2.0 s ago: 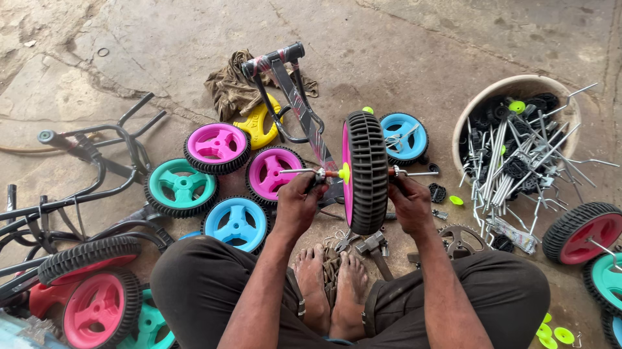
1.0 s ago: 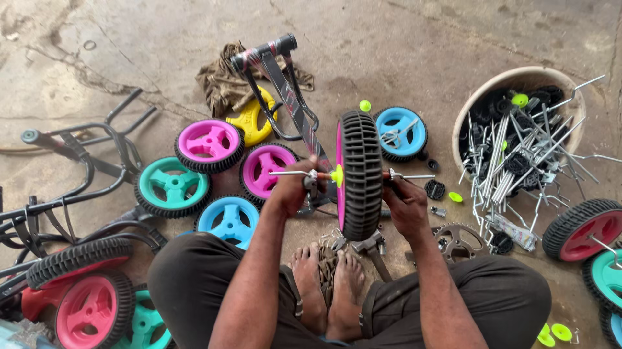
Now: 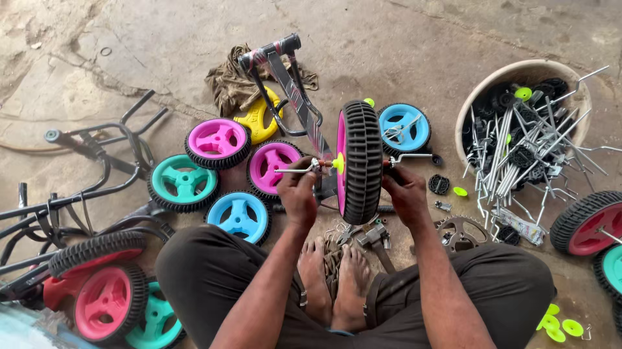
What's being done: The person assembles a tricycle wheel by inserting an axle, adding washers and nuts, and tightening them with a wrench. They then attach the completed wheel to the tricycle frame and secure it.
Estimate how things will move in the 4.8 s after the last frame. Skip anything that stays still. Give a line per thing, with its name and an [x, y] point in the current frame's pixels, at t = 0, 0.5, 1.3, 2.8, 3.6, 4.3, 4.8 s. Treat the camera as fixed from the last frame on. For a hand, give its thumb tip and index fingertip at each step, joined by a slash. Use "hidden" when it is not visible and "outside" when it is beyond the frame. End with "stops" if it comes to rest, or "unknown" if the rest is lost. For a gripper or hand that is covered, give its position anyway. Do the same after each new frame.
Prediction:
black tricycle frame: [298, 99] [303, 90] [307, 103] [301, 101] [311, 100] [303, 99] [303, 101]
left hand: [313, 170]/[310, 157] [324, 165]/[326, 162] [338, 171]/[328, 173] [313, 162]/[335, 159] [306, 167]/[302, 159] [295, 166]/[290, 160] [292, 143]/[288, 151]
right hand: [380, 175]/[378, 163] [380, 171]/[376, 160] [378, 174]/[378, 164] [384, 173]/[381, 162] [389, 170]/[391, 160] [382, 170]/[382, 163] [388, 167]/[385, 161]

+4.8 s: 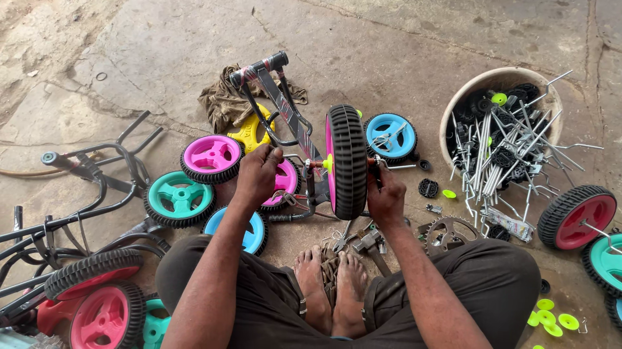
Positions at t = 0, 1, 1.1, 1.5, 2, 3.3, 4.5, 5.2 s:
pink wheel with black tire and crank axle: [346, 163] [334, 149] [325, 160] stops
black tricycle frame: [285, 110] [287, 105] [332, 156] [332, 156] [332, 156] [332, 156] [332, 156] hidden
small clear bag of green caps: hidden hidden hidden hidden hidden [514, 346] outside outside
left hand: [279, 150]/[276, 158] [364, 240]/[363, 236] [379, 253]/[379, 247] [610, 274]/outside outside [549, 315]/[536, 306] outside outside
right hand: [369, 169]/[366, 163] [396, 167]/[395, 161] [412, 169]/[412, 161] outside outside [454, 341]/[465, 330] outside outside

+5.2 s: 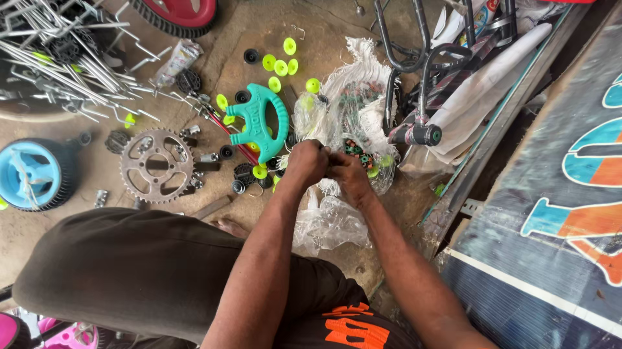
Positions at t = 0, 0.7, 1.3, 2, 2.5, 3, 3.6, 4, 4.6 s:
clear plastic bag of small colored parts: [363, 145] [358, 137] [363, 141] [354, 132] [359, 135] [358, 137] [360, 140] [360, 137] [358, 142]
left hand: [329, 150]/[321, 154] [334, 153]/[336, 152] [335, 152]/[335, 151] [325, 128]/[326, 128] [331, 139]/[331, 138] [335, 145]/[334, 144] [336, 150]/[335, 148] [336, 153]/[336, 150] [339, 149]/[340, 147]
right hand: [326, 168]/[321, 161] [365, 159]/[368, 152] [383, 161]/[382, 161] [337, 129]/[338, 125] [375, 161]/[362, 161] [351, 157]/[351, 148] [359, 149]/[365, 148] [357, 151]/[360, 146] [350, 147]/[357, 144]

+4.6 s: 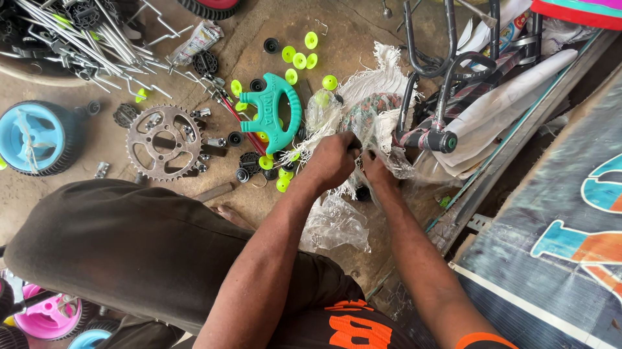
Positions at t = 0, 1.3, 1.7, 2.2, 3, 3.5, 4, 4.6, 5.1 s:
right hand: [364, 149]/[372, 147] [388, 149]/[369, 148] [381, 148]/[380, 150] [354, 137]/[355, 138] [367, 158]/[373, 150] [375, 156]/[375, 162] [381, 155]/[386, 158] [373, 152]/[368, 162] [372, 160]/[370, 158]

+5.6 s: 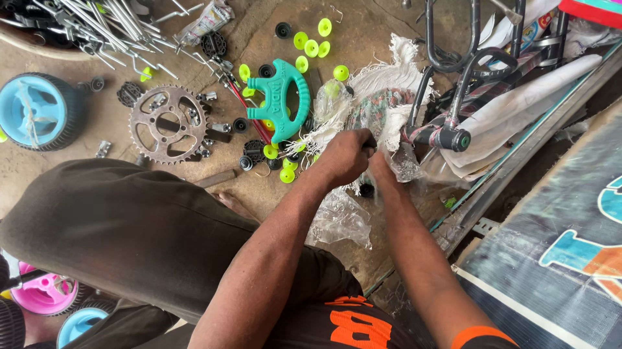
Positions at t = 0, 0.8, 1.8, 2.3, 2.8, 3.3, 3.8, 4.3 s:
clear plastic bag of small colored parts: [389, 143] [386, 140] [378, 176] stops
crumpled empty plastic bag: [338, 218] [338, 218] [338, 218] [338, 218] [338, 218] [338, 218] [324, 236] [313, 253]
left hand: [367, 151]/[371, 148] [359, 142]/[358, 140] [267, 115]/[258, 112] [278, 163]/[269, 163] [262, 152]/[263, 149] [264, 156]/[264, 155] [268, 165]/[270, 161] [267, 167]/[269, 163]
right hand: [363, 132]/[351, 133] [385, 147]/[377, 149] [298, 191]/[299, 185] [288, 163]/[285, 162] [301, 185]/[297, 182] [304, 182]/[300, 180] [304, 181]/[304, 178] [322, 160]/[308, 173]

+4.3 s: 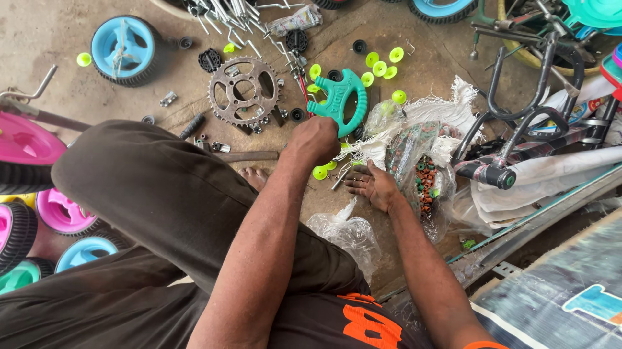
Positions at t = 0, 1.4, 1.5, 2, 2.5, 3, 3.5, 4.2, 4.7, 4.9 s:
pink wheel with black tire and crank axle: [25, 151] [25, 151] [25, 151] [25, 151] [27, 156] [3, 163] outside outside outside outside
black tricycle frame: [60, 121] [60, 121] [60, 121] [60, 121] outside outside outside outside outside outside
left hand: [329, 143]/[330, 142] [42, 17]/[38, 5] [55, 84]/[65, 76] [135, 202]/[138, 199] [138, 206]/[136, 198] [88, 138]/[45, 149] [46, 150]/[22, 151] outside outside outside
right hand: [371, 160]/[353, 169] outside/[223, 3] outside [153, 92]/[156, 90] [64, 110]/[61, 107] [76, 97]/[74, 93] [69, 107]/[61, 93] outside outside outside

